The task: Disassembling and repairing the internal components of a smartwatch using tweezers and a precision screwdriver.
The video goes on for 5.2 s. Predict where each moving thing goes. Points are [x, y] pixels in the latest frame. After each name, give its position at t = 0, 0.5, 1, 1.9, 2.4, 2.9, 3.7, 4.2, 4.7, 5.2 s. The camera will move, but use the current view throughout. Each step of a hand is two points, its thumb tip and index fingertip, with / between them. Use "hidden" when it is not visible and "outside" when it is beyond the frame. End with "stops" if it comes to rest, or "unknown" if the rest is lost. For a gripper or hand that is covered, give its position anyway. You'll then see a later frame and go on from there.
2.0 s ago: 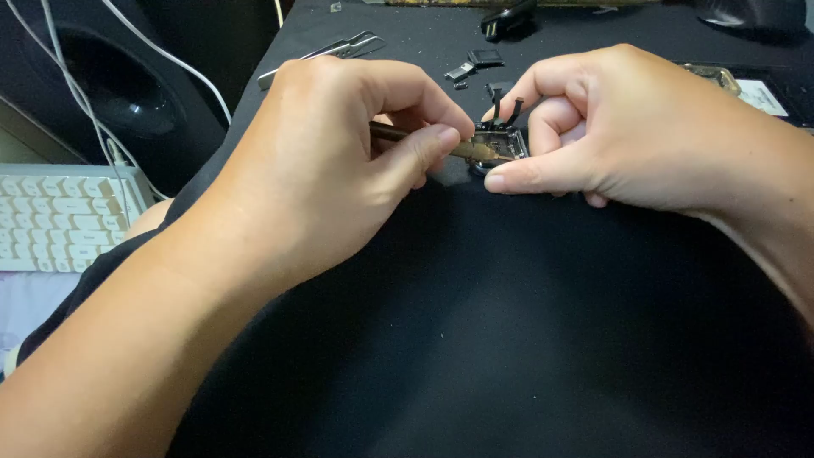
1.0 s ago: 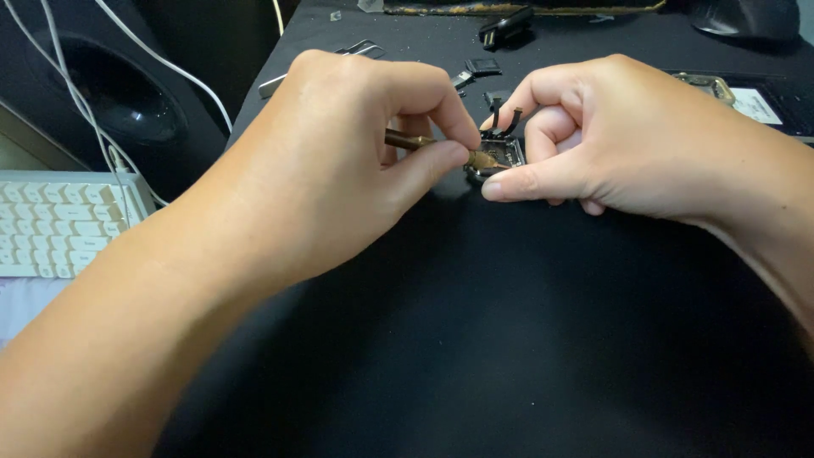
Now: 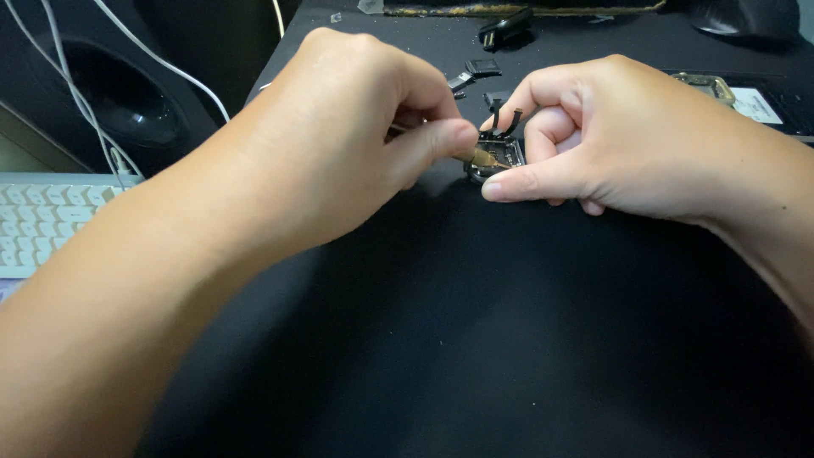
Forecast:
black smartwatch case: [496, 158] [495, 158] [496, 158] [494, 156] [495, 155] [495, 155] [494, 155] [502, 144] [519, 147] [529, 144]
bronze screwdriver with red ring: [413, 132] [409, 130] [415, 130] [404, 130] [407, 131] [403, 134] [391, 55] [392, 65] [283, 45] [304, 114]
left hand: [471, 132]/[440, 159] [469, 137]/[457, 157] [466, 158]/[471, 151] [464, 122]/[460, 152] [458, 135]/[472, 107] [459, 134]/[474, 130] [393, 41]/[409, 31] [370, 59]/[413, 54] [246, 61]/[302, 46] [263, 45]/[299, 63]
right hand: [487, 193]/[496, 157] [487, 192]/[498, 157] [485, 192]/[493, 160] [484, 191]/[498, 157] [484, 189]/[494, 153] [486, 189]/[496, 157] [485, 189]/[489, 154] [498, 183]/[493, 136] [487, 163]/[521, 129] [509, 166]/[515, 122]

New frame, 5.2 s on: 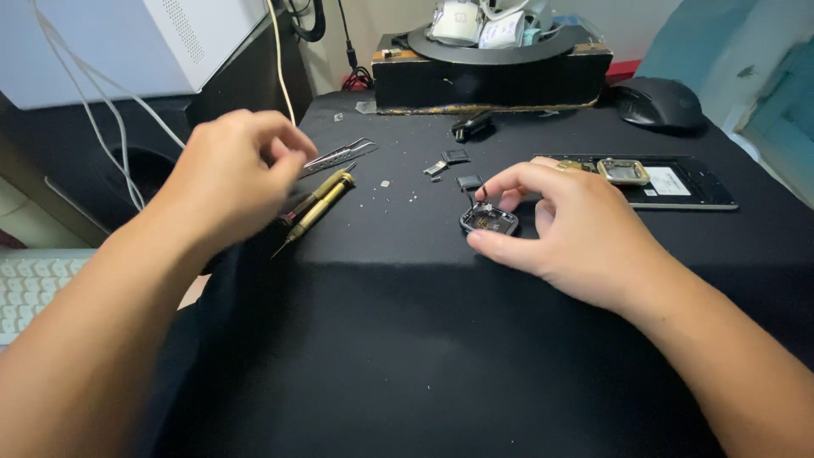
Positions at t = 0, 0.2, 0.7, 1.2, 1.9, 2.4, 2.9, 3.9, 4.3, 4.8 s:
curved metal tweezers: [333, 156] [333, 156] [357, 148] [421, 145] [402, 144] [382, 186] [380, 193] [386, 111] [459, 115] [461, 112]
small black watch battery: [469, 182] [469, 182] [469, 182] [469, 182] [453, 153] [431, 205] [431, 211] [409, 149] hidden hidden
left hand: [288, 154]/[313, 163] [326, 143]/[324, 149] [361, 146]/[342, 155] [441, 172]/[426, 159] [450, 164]/[444, 181] [428, 213]/[422, 223] [422, 219]/[421, 233] [404, 145]/[402, 151] [462, 151]/[452, 146] [456, 158]/[460, 145]
right hand: [475, 238]/[479, 204] [477, 208]/[483, 213] [474, 212]/[480, 209] [489, 207]/[492, 217] [480, 206]/[492, 218] [498, 187]/[499, 229] [512, 210]/[475, 193] [481, 243]/[480, 215] [481, 244]/[474, 205] [482, 245]/[472, 200]

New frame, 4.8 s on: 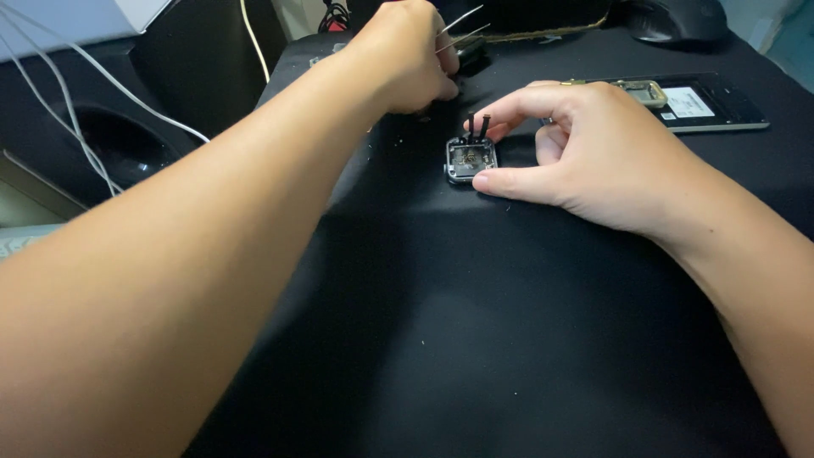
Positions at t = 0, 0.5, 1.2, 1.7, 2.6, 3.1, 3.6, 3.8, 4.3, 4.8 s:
curved metal tweezers: [452, 34] [454, 49] [461, 84] [414, 108] [395, 101] [418, 91] [453, 163] [443, 179] [438, 174] [439, 169]
small black watch battery: [454, 89] [469, 98] [503, 117] [457, 150] [458, 151] hidden hidden hidden hidden hidden
right hand: [479, 183]/[467, 133] [483, 169]/[476, 119] [515, 113]/[531, 161] [479, 183]/[476, 94] [477, 184]/[475, 100] [480, 183]/[475, 98] [476, 183]/[452, 146] [475, 181]/[452, 148] [477, 177]/[470, 164] [475, 176]/[466, 159]

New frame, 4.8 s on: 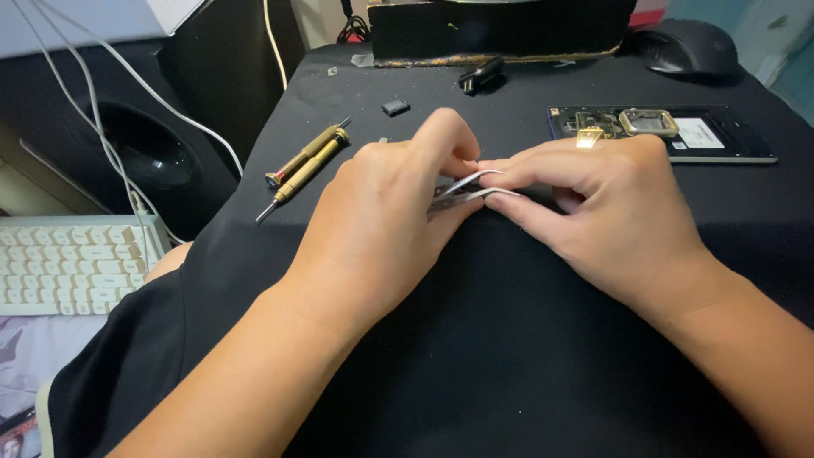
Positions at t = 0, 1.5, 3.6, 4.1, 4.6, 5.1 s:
black smartwatch case: hidden [613, 137] [418, 89] stops
gold smartwatch case: [649, 122] [649, 122] [649, 122] [508, 176] [503, 194] [499, 194]
curved metal tweezers: [458, 191] [446, 84] [455, 161] [417, 130] [431, 159] [436, 172]
left hand: [478, 203]/[459, 165] [468, 96]/[432, 125] [459, 175]/[450, 183] [444, 126]/[443, 172] [454, 168]/[451, 165] [465, 179]/[467, 181]
right hand: [491, 199]/[484, 182] [554, 142]/[552, 118] [584, 90]/[569, 60] [478, 183]/[515, 125] [507, 215]/[501, 120] [508, 217]/[500, 119]

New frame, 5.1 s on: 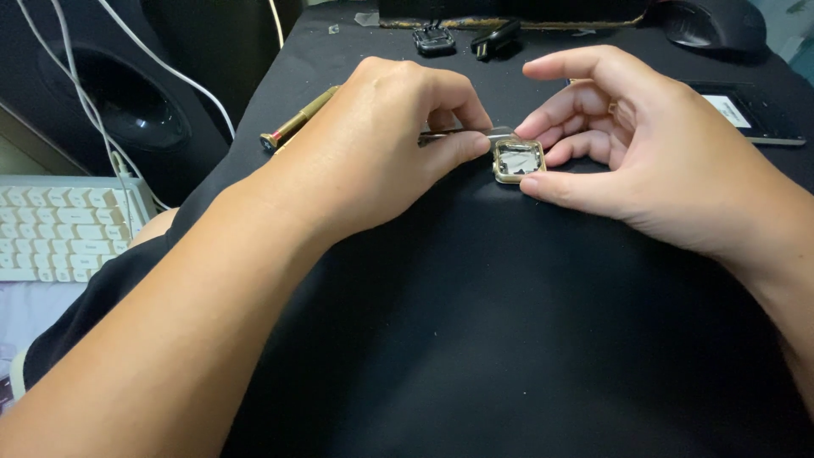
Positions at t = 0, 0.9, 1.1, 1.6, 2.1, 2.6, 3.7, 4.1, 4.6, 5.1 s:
left hand: [484, 141]/[484, 145] [478, 150]/[483, 149] [476, 153]/[482, 149] [471, 141]/[477, 147] [471, 140]/[479, 149] [466, 140]/[478, 153] [458, 135]/[471, 153] [461, 140]/[473, 150] [468, 137]/[473, 147] [458, 141]/[472, 153]
right hand: [527, 186]/[524, 77] [532, 141]/[514, 115] [532, 143]/[513, 121] [527, 144]/[512, 130] [525, 144]/[514, 132] [531, 137]/[516, 127] [519, 151]/[509, 129] [517, 151]/[510, 133] [518, 148]/[511, 138] [533, 161]/[502, 150]

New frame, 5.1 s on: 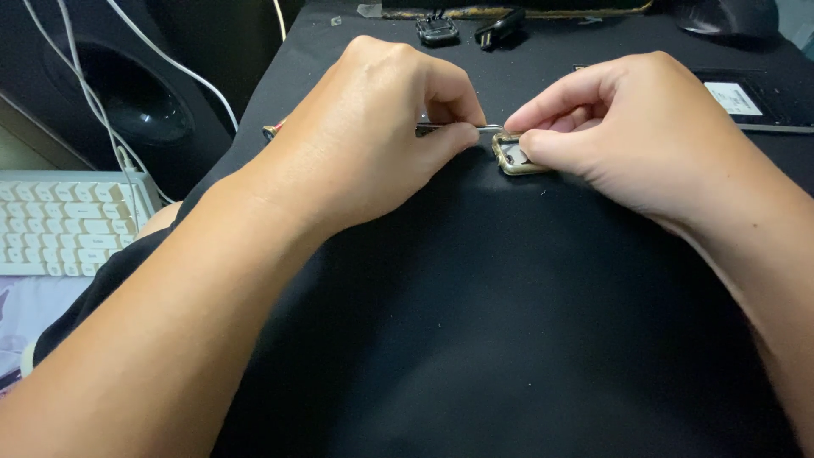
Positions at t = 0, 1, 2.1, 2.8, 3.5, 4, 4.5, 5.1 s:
gold smartwatch case: [519, 154] [517, 154] [515, 154] [513, 157] [533, 129] stops
bronze screwdriver with red ring: [273, 129] [273, 129] [313, 102] outside [273, 12] [308, 35] [306, 34] [370, 84]
curved metal tweezers: [443, 127] [438, 117] [289, 80] stops
left hand: [460, 131]/[474, 143] [457, 119]/[461, 123] [301, 105]/[291, 120] outside [289, 16]/outside [318, 40]/[290, 9] [321, 40]/[286, 10] [396, 78]/[331, 32]
right hand: [537, 151]/[505, 140] [526, 145]/[508, 148] [538, 157]/[530, 167] [532, 158]/[530, 170] [551, 125]/[537, 139] [553, 128]/[523, 138] stops

